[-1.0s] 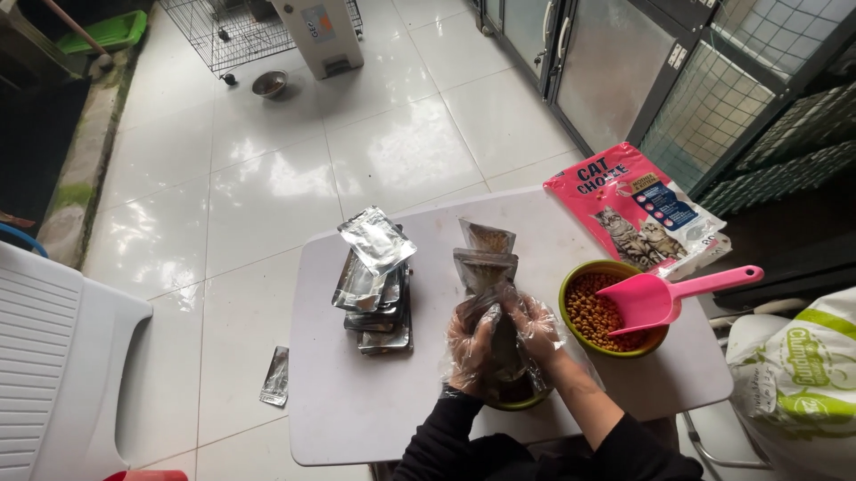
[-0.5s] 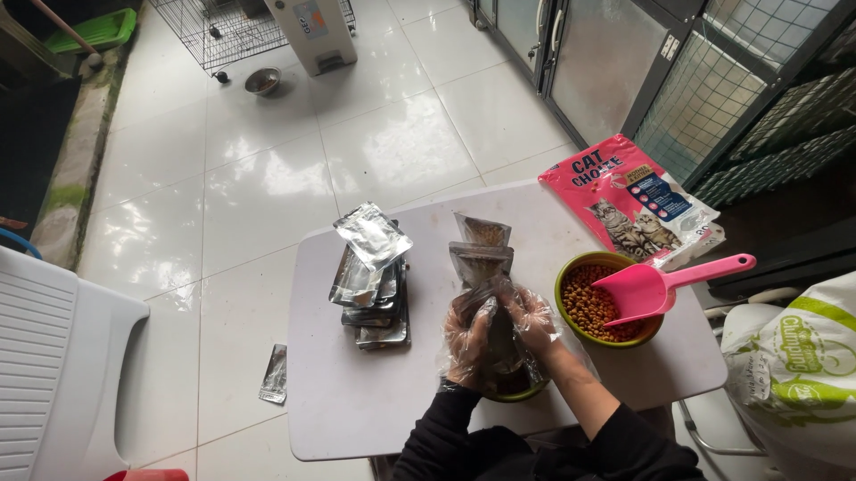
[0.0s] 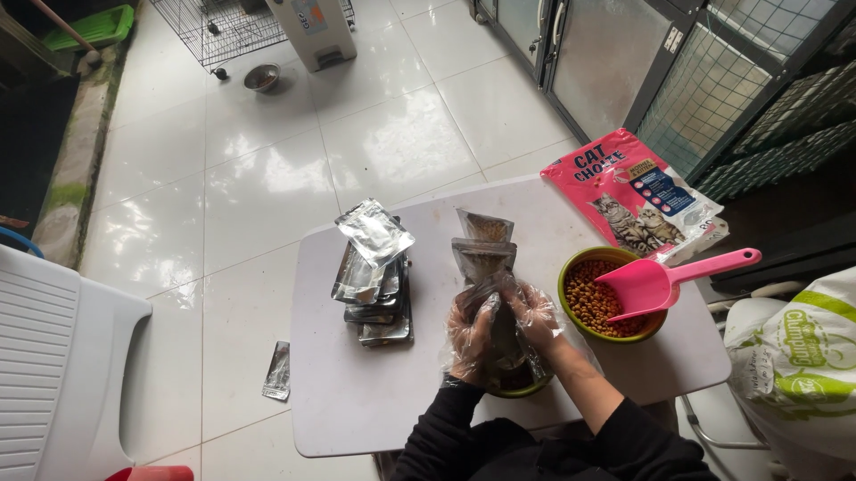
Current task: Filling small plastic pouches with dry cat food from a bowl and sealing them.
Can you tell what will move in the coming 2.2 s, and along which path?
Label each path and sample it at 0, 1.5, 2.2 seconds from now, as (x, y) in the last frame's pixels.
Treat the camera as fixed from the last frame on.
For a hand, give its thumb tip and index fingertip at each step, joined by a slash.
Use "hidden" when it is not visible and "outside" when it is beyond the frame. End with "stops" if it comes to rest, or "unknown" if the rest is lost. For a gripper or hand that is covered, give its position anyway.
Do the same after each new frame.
right hand: (493, 288)/(491, 282) (515, 292)/(523, 279) (506, 293)/(514, 276)

